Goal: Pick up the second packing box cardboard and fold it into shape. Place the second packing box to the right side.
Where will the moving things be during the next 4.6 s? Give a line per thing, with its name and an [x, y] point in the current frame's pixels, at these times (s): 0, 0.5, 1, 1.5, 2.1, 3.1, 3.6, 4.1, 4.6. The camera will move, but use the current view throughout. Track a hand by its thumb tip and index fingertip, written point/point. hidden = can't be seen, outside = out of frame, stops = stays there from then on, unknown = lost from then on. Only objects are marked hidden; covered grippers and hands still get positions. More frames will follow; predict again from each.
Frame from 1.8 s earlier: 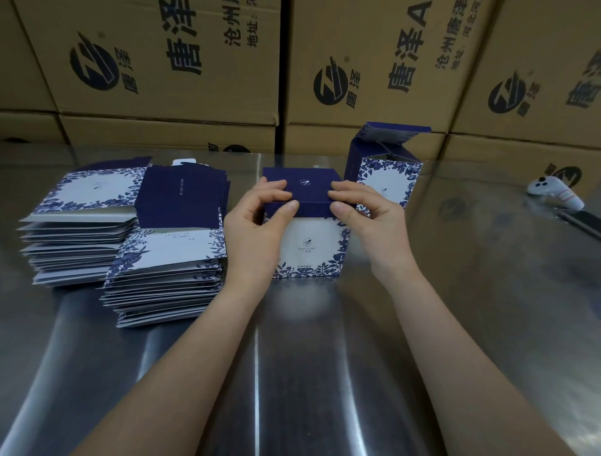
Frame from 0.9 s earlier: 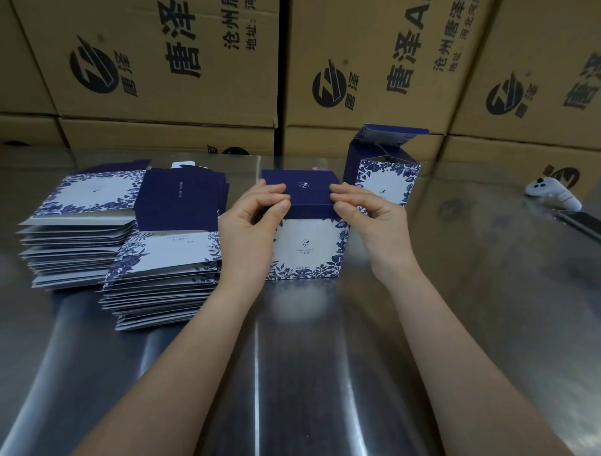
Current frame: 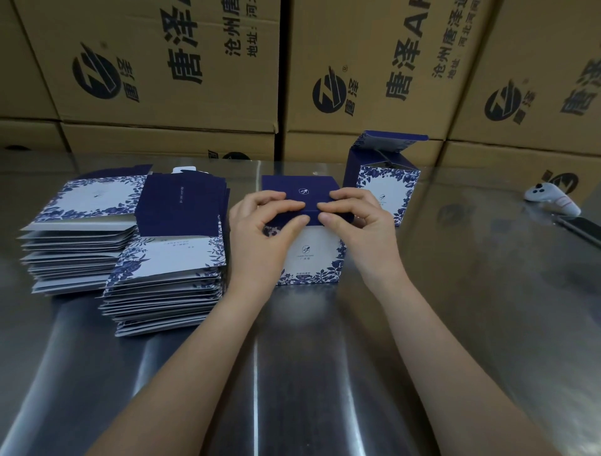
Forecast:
navy and white floral packing box: [303, 231] [302, 232] [302, 230] [312, 219] [314, 197] [352, 173] [350, 176] [350, 176] hidden
navy and white floral packing box: [151, 209] [151, 209] [151, 209] [151, 209] [151, 209] [151, 209] [158, 211] [223, 189] [321, 165]
navy and white floral packing box: [384, 179] [384, 179] [384, 179] [384, 179] [381, 181] [402, 179] stops
left hand: [304, 215]/[303, 203] [291, 210]/[292, 197] [281, 208]/[281, 188] [280, 223]/[276, 196] [301, 250]/[307, 226] [324, 265]/[334, 258] unknown
right hand: [321, 216]/[322, 202] [320, 215]/[320, 200] [322, 214]/[324, 199] [336, 209]/[336, 192] [331, 188]/[333, 171] [325, 183]/[331, 148] [194, 214]/[218, 217] [270, 177]/[276, 179] [376, 182]/[375, 176]

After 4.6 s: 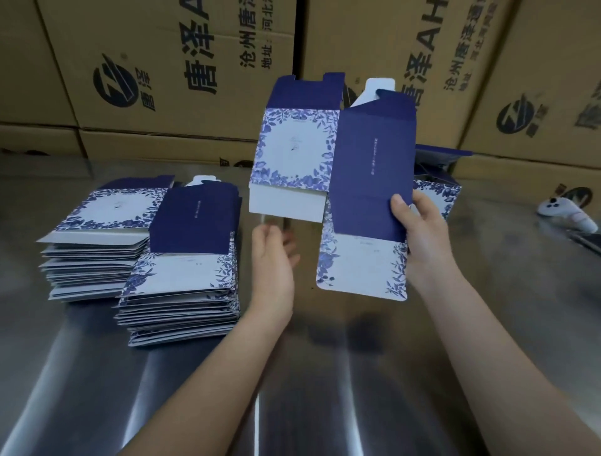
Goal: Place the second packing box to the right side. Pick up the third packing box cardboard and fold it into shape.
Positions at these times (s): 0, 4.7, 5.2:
navy and white floral packing box: [338, 179] [288, 210] [284, 203]
left hand: [273, 226]/[278, 217] [295, 274]/[305, 252] [305, 234]/[323, 230]
right hand: [392, 195]/[390, 190] [304, 256]/[307, 218] [302, 253]/[326, 200]

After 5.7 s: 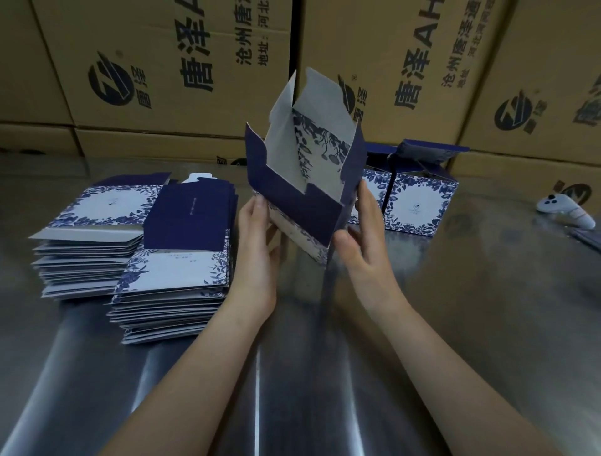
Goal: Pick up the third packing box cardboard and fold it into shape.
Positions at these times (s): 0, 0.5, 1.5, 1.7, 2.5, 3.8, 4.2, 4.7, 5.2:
navy and white floral packing box: [306, 179] [322, 174] [332, 191] [329, 192] [324, 196] [320, 194] [328, 195] [334, 200] [337, 204]
left hand: [263, 197]/[271, 188] [288, 199]/[275, 179] [294, 209]/[286, 184] [281, 196]/[274, 181] [257, 204]/[269, 158] [296, 215]/[261, 147] [291, 213]/[283, 163] [300, 221]/[310, 182] [313, 220]/[325, 192]
right hand: [336, 221]/[361, 181] [370, 203]/[368, 169] [383, 195]/[377, 184] [378, 203]/[372, 194] [384, 212]/[380, 172] [362, 215]/[381, 176] [365, 214]/[363, 178] [363, 208]/[374, 157] [382, 201]/[387, 152]

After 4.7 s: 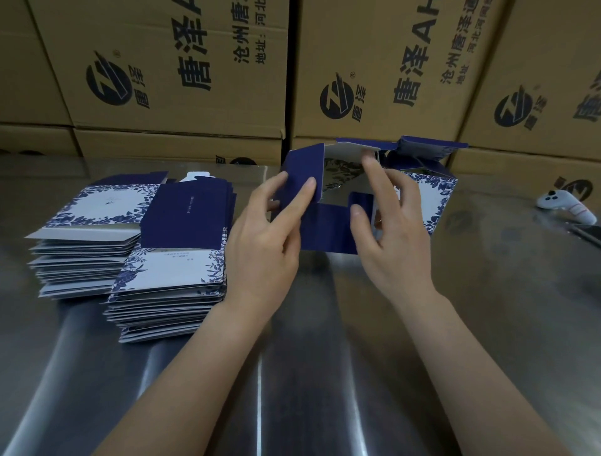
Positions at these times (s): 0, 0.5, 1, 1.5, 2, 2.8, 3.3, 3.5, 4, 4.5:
navy and white floral packing box: [331, 197] [333, 202] [328, 207] [320, 217] [319, 225] [318, 226] [317, 229] [320, 229] [315, 226] [316, 226]
left hand: [296, 218]/[305, 179] [309, 218]/[321, 190] [298, 211]/[303, 187] [292, 209]/[291, 191] [294, 208]/[272, 189] [291, 207]/[272, 185] [288, 209]/[271, 188] [292, 208]/[274, 186] [290, 204]/[272, 179] [293, 204]/[274, 186]
right hand: [360, 205]/[370, 154] [379, 198]/[383, 148] [365, 206]/[381, 151] [354, 211]/[388, 170] [353, 208]/[359, 180] [350, 211]/[360, 184] [348, 212]/[371, 174] [353, 213]/[372, 161] [359, 216]/[346, 185] [347, 219]/[345, 186]

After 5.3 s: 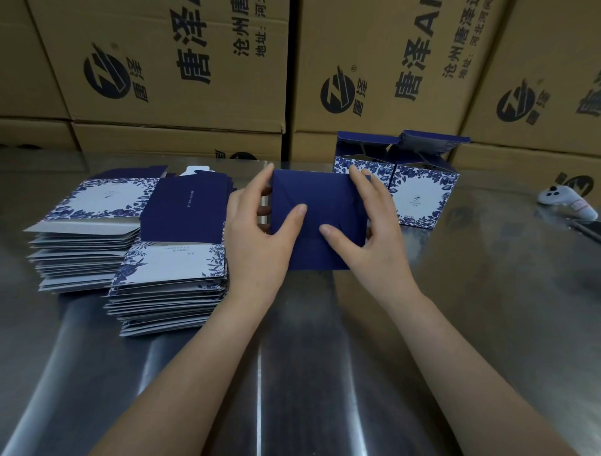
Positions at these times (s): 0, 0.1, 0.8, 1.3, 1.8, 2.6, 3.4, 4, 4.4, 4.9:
navy and white floral packing box: [318, 218] [319, 218] [323, 221] [324, 224] [323, 226] [321, 218] [322, 208] [334, 184] [318, 178] [300, 192]
left hand: [299, 203]/[268, 162] [303, 206]/[269, 161] [307, 213]/[276, 171] [309, 216]/[278, 182] [306, 215]/[276, 184] [303, 209]/[274, 166] [315, 216]/[319, 179] [290, 204]/[269, 163] [298, 200]/[281, 181] [287, 202]/[277, 181]
right hand: [324, 224]/[353, 166] [325, 224]/[354, 167] [326, 228]/[357, 181] [329, 226]/[361, 187] [330, 225]/[363, 188] [328, 221]/[363, 175] [324, 219]/[367, 178] [385, 191]/[377, 192] [390, 192]/[349, 198] [373, 194]/[373, 180]

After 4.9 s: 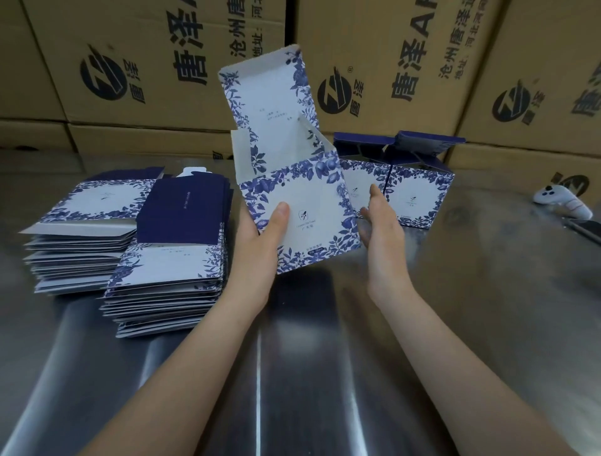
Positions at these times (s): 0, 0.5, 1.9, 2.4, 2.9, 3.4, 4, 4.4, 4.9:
navy and white floral packing box: [296, 193] [306, 198] [306, 204] [311, 201] [307, 201] [316, 207] [317, 212] [309, 203] [314, 209]
left hand: [283, 203]/[273, 182] [293, 211]/[271, 178] [274, 201]/[268, 196] [279, 207]/[258, 167] [270, 211]/[253, 173] [276, 198]/[272, 184] [273, 201]/[272, 183] [272, 211]/[257, 177] [273, 201]/[270, 182]
right hand: [368, 195]/[368, 180] [340, 212]/[346, 187] [348, 203]/[339, 203] [342, 219]/[351, 181] [344, 217]/[352, 187] [358, 202]/[356, 202] [358, 204]/[357, 199] [345, 214]/[347, 184] [357, 204]/[353, 199]

